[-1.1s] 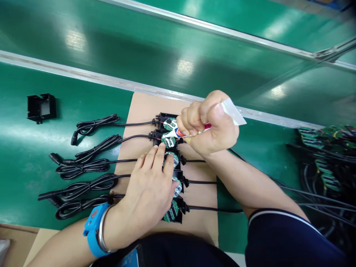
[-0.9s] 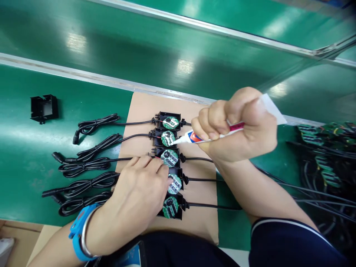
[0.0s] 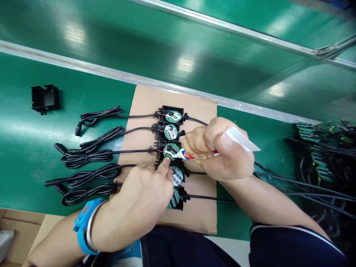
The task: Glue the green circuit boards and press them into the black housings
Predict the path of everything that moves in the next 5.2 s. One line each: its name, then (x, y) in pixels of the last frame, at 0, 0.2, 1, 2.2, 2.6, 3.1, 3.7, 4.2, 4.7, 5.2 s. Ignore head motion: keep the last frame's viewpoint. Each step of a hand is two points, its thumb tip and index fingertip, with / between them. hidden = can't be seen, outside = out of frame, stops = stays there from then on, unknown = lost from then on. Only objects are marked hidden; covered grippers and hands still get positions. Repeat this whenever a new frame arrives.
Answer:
white glue tube: hidden hidden (216, 141) hidden hidden hidden hidden outside outside hidden
left hand: (162, 182)/(169, 171) (160, 182)/(169, 169) (166, 197)/(173, 193) (170, 210)/(178, 201) (170, 210)/(173, 195) (169, 206)/(170, 191) (168, 203)/(169, 188) stops
right hand: (223, 136)/(216, 153) (228, 135)/(222, 153) (232, 124)/(222, 140) (253, 183)/(239, 193) (243, 171)/(232, 181) (305, 229)/(270, 224) (249, 247)/(237, 240) (252, 240)/(243, 239) (248, 225)/(237, 223) outside/(260, 258)

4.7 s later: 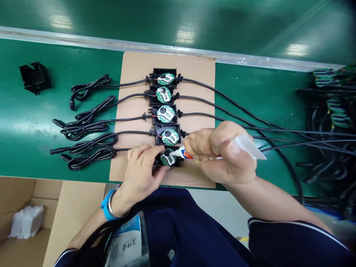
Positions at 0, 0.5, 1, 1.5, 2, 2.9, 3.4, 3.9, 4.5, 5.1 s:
white glue tube: (216, 153) (226, 165) (240, 194) (249, 108) (262, 61) (267, 69) stops
left hand: (163, 165)/(163, 148) (162, 164)/(162, 147) (219, 176)/(220, 166) (238, 147)/(228, 123) (136, 151)/(140, 143) (155, 162)/(152, 159) (151, 157)/(149, 158) (153, 158)/(152, 157) (148, 156)/(149, 157) (160, 169)/(171, 165)
right hand: (225, 145)/(221, 156) (246, 172)/(239, 176) unknown

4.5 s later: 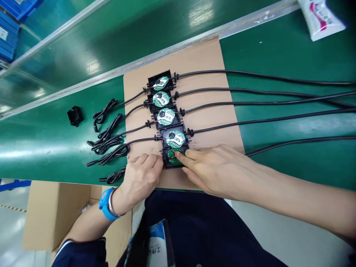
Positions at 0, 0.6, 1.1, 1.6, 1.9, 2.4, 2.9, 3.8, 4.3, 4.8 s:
left hand: (158, 161)/(161, 162) (171, 173)/(183, 167) (170, 169)/(184, 164) (175, 170)/(189, 156) (161, 169)/(171, 160) (160, 160)/(163, 159) (148, 143)/(151, 141) (154, 142)/(156, 144) (159, 139)/(157, 149) (155, 144)/(154, 150)
right hand: (187, 166)/(181, 160) (200, 169)/(189, 157) (195, 157)/(202, 168) (204, 159)/(205, 162) (197, 162)/(198, 156) (170, 170)/(167, 162) (207, 137)/(201, 137) unknown

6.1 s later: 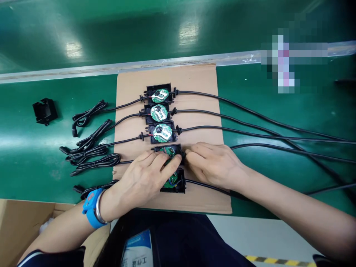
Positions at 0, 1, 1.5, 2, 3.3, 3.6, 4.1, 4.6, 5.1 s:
left hand: (163, 169)/(178, 158) (159, 166)/(172, 156) (149, 158)/(150, 158) (139, 140)/(139, 134) (142, 144)/(141, 143) (144, 139)/(144, 143) (139, 140)/(143, 148) (155, 145)/(160, 144) (157, 150)/(166, 147)
right hand: (189, 157)/(192, 165) (189, 155)/(187, 158) (154, 170)/(159, 159) (187, 133)/(181, 126) (171, 141)/(164, 138) (173, 146)/(165, 143) (172, 147)/(166, 147) (174, 150)/(167, 142) (181, 141)/(181, 146)

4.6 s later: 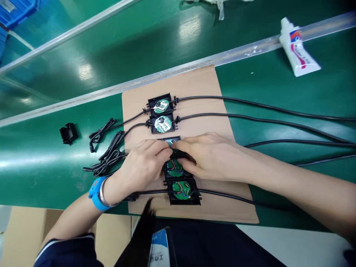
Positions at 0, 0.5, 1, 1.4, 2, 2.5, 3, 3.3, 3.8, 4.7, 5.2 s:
left hand: (163, 155)/(168, 153) (166, 159)/(175, 155) (169, 160)/(176, 155) (165, 155)/(179, 147) (152, 153)/(153, 152) (154, 152)/(155, 153) (148, 150)/(151, 150) (139, 124)/(139, 118) (139, 130)/(141, 132) (150, 127)/(151, 129) (152, 133)/(153, 135)
right hand: (184, 157)/(175, 149) (189, 149)/(190, 153) (190, 148)/(189, 154) (187, 148)/(183, 146) (167, 162)/(163, 149) (160, 160)/(164, 156) (151, 163)/(159, 162) (188, 118)/(180, 113) (200, 130)/(191, 131) (174, 136)/(170, 133) (172, 139)/(169, 132)

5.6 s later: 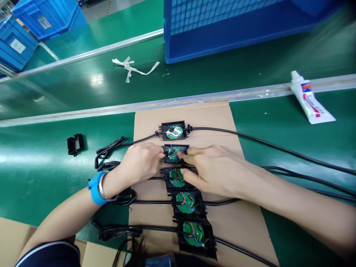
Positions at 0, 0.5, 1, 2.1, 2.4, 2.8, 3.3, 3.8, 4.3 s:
round green circuit board with cables: (175, 132) (175, 132) (175, 132) (175, 132) (175, 132) (175, 132) (175, 132) (175, 132) (173, 117)
left hand: (161, 153)/(163, 156) (157, 150)/(155, 157) (158, 164)/(169, 153) (172, 163)/(179, 162) (178, 163)/(181, 163) (175, 164)/(187, 154) (160, 152)/(164, 149) (160, 152)/(162, 154) (153, 128)/(150, 134)
right hand: (184, 166)/(184, 162) (184, 166)/(188, 167) (184, 167)/(187, 165) (199, 154)/(201, 159) (198, 156)/(196, 161) (197, 152)/(192, 154) (194, 155)/(185, 152) (171, 164)/(172, 165) (203, 127)/(194, 122)

